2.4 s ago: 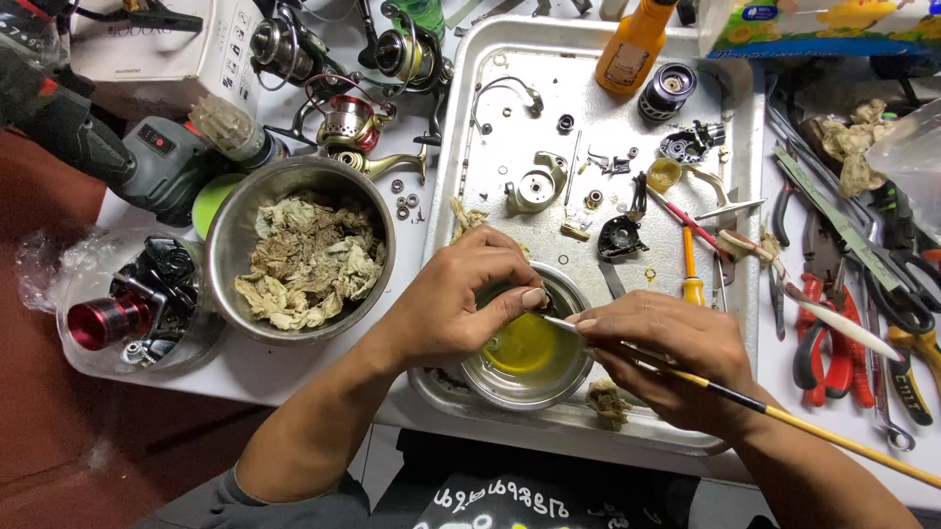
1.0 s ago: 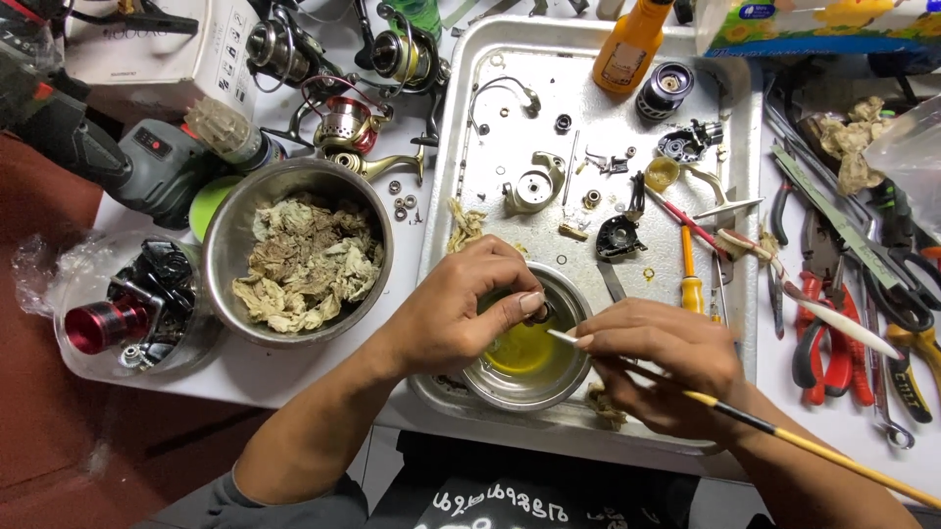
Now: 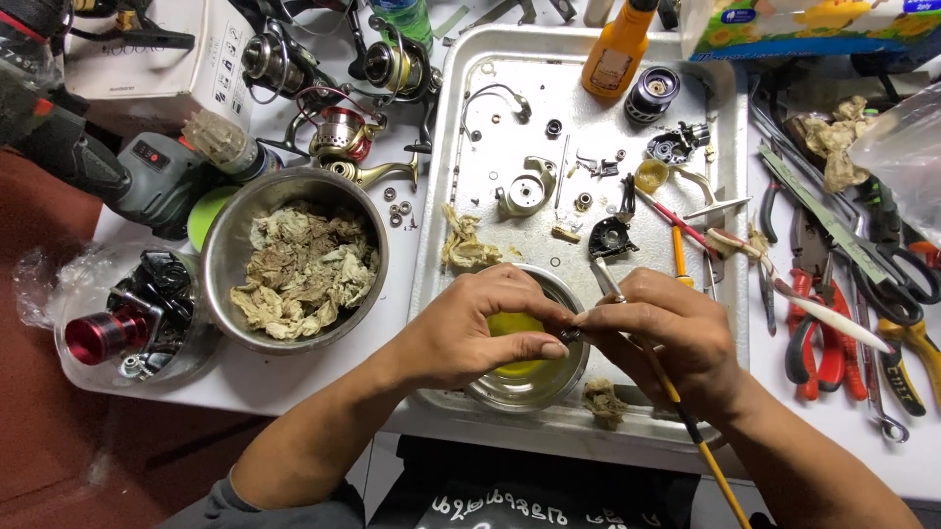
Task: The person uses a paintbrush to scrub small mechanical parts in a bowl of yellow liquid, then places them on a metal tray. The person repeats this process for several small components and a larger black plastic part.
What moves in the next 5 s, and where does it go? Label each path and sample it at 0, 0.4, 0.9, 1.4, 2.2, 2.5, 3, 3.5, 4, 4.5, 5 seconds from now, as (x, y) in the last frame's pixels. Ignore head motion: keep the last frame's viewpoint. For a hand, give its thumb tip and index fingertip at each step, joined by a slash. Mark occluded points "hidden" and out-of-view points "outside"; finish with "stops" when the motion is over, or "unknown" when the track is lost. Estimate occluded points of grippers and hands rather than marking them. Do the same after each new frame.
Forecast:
long yellow paintbrush: (679, 407) (705, 348) (772, 368) (771, 375) (766, 367) (767, 374) (767, 373) (767, 389) (766, 391) (761, 399) (755, 402)
right hand: (586, 325)/(582, 326) (640, 333)/(598, 289) (617, 342)/(602, 326) (612, 346)/(601, 331) (607, 342)/(596, 332) (607, 349)/(595, 341) (610, 347)/(598, 336) (608, 351)/(595, 343) (603, 352)/(596, 343) (597, 357)/(591, 348) (591, 360)/(585, 350)

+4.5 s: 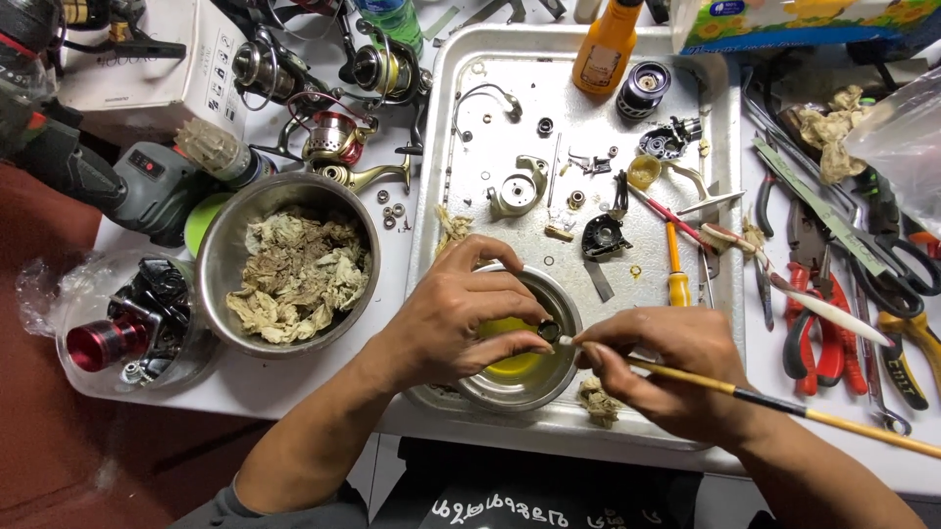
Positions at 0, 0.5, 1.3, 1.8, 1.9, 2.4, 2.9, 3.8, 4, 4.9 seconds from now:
long yellow paintbrush: (750, 395) (744, 398) (750, 382) (760, 384) (756, 383) (722, 417) (718, 423) (748, 402) stops
left hand: (548, 352)/(546, 316) (544, 350)/(541, 318) (545, 349)/(549, 316) (542, 346)/(546, 317) (541, 347)/(545, 318) (544, 348)/(542, 335) (545, 356)/(550, 332) (539, 343)/(546, 320) stops
right hand: (586, 355)/(580, 346) (580, 358)/(574, 349) (588, 351)/(580, 344) (605, 345)/(590, 337) (600, 347)/(585, 342) (572, 337)/(556, 333) (572, 337)/(559, 338) (595, 357)/(587, 343) (590, 356)/(586, 350) (590, 360)/(590, 354)

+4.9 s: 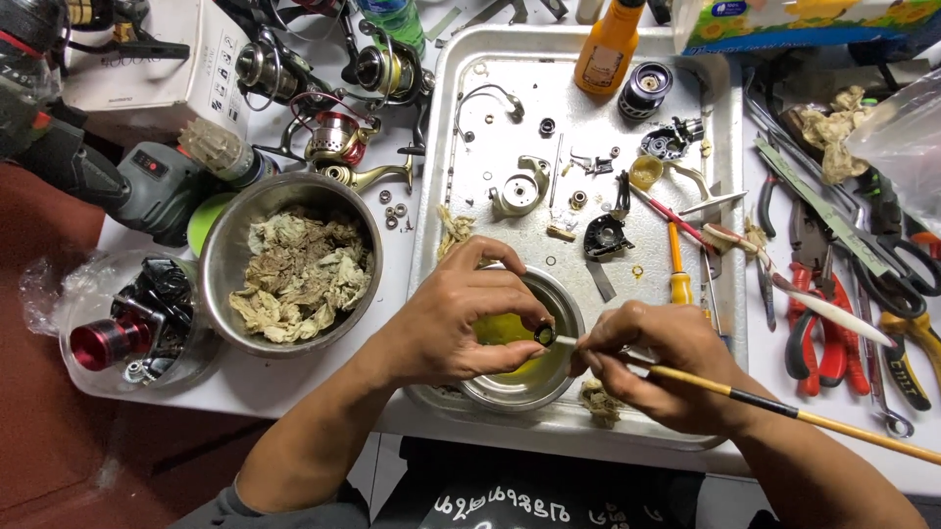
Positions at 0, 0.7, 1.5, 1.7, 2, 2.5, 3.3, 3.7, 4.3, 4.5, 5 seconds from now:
long yellow paintbrush: (745, 397) (743, 408) (744, 404) (741, 404) (741, 414) (741, 398) (730, 374) (726, 364) (726, 371) (728, 372) (740, 316)
small dark cylindrical bearing: (544, 336) (544, 338) (544, 341) (543, 341) (543, 341) (543, 342) (525, 330) (523, 329) (522, 330) (527, 327) (528, 316)
left hand: (538, 352)/(545, 321) (541, 357)/(543, 321) (544, 363)/(535, 331) (546, 362)/(534, 329) (546, 363)/(534, 330) (547, 364)/(535, 331) (525, 345)/(513, 324) (519, 348)/(516, 331) (525, 346)/(511, 325) (525, 340)/(512, 315) (532, 334)/(526, 295)
right hand: (591, 360)/(592, 353) (593, 364)/(582, 356) (592, 362)/(585, 356) (592, 365)/(580, 360) (589, 369)/(577, 364) (588, 359)/(579, 354) (584, 340)/(561, 320) (575, 346)/(562, 335) (550, 344)/(546, 330) (549, 349)/(544, 338) (607, 319)/(592, 313)

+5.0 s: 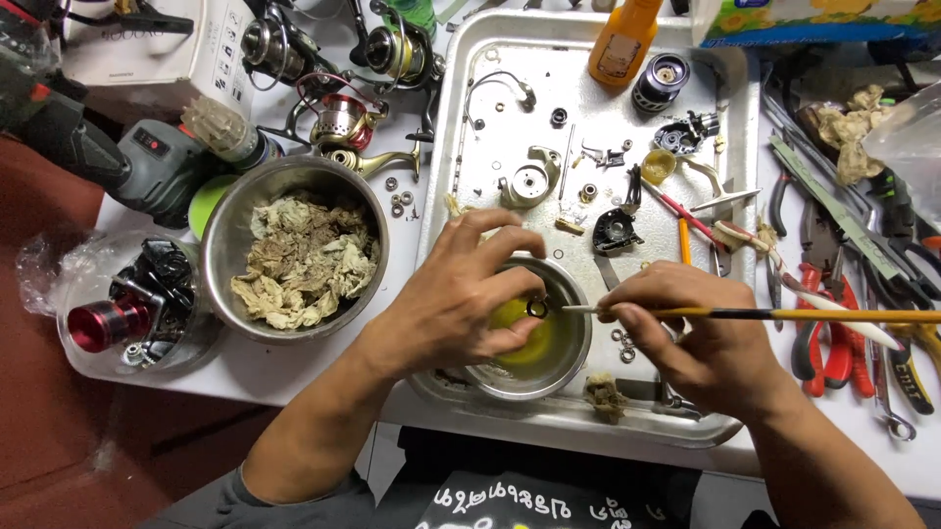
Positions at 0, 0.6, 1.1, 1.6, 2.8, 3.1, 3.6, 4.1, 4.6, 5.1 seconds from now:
long yellow paintbrush: (757, 314) (751, 358) (755, 366) (752, 403) (759, 404) (769, 392) (758, 395) (764, 386) (762, 378) (756, 384)
small dark cylindrical bearing: (537, 309) (541, 312) (539, 319) (542, 325) (551, 324) (552, 318) stops
left hand: (539, 327)/(535, 287) (532, 333)/(544, 301) (522, 339)/(539, 301) (524, 342)/(542, 304) (539, 341)/(554, 316) (537, 333)/(552, 308) (539, 329)/(551, 304) stops
right hand: (620, 314)/(603, 308) (613, 336)/(593, 320) (630, 345)/(603, 330) (612, 368)/(594, 347) (622, 362)/(601, 340) (637, 348)/(617, 336) (626, 358)/(607, 345) (631, 350)/(613, 338) (628, 346)/(606, 338) (623, 352)/(600, 342)

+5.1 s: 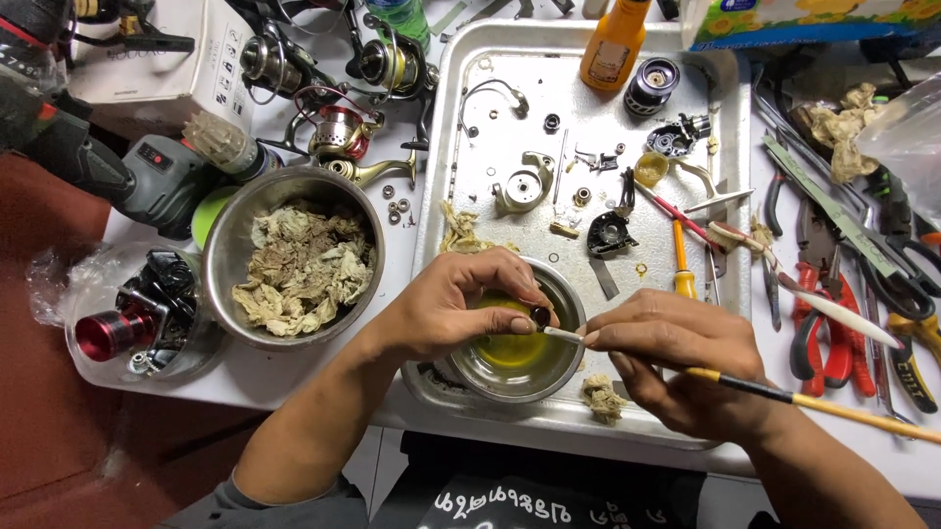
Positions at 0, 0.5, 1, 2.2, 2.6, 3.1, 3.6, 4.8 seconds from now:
long yellow paintbrush: (741, 384) (741, 379) (742, 372) (740, 388) (742, 388) (742, 384) (745, 375) (743, 346)
right hand: (611, 354)/(588, 344) (613, 352)/(587, 345) (619, 355)/(592, 347) (615, 359)/(585, 350) (613, 355)/(590, 345) (616, 352)/(590, 345) (622, 346)/(596, 336) (634, 350)/(610, 333)

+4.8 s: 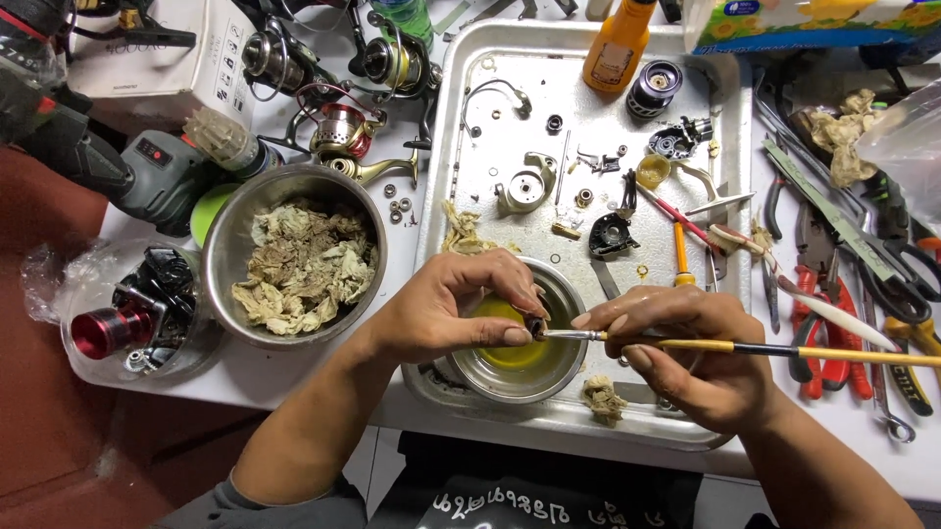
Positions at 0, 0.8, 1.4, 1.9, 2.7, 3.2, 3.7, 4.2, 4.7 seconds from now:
long yellow paintbrush: (747, 348) (746, 355) (741, 366) (740, 353) (738, 333) (742, 338) (741, 348) (743, 371) (743, 371)
left hand: (524, 341)/(535, 314) (528, 342)/(536, 315) (527, 335)/(538, 309) (527, 337)/(535, 309) (527, 328)/(536, 308) (528, 328)/(538, 306) (526, 324)/(538, 306) stops
right hand: (638, 352)/(614, 335) (625, 348)/(612, 334) (622, 354)/(613, 341) (624, 349)/(602, 324) (621, 332)/(597, 316) (622, 331)/(599, 315) (621, 347)/(596, 332) (609, 353)/(595, 347) (613, 348)/(598, 336)

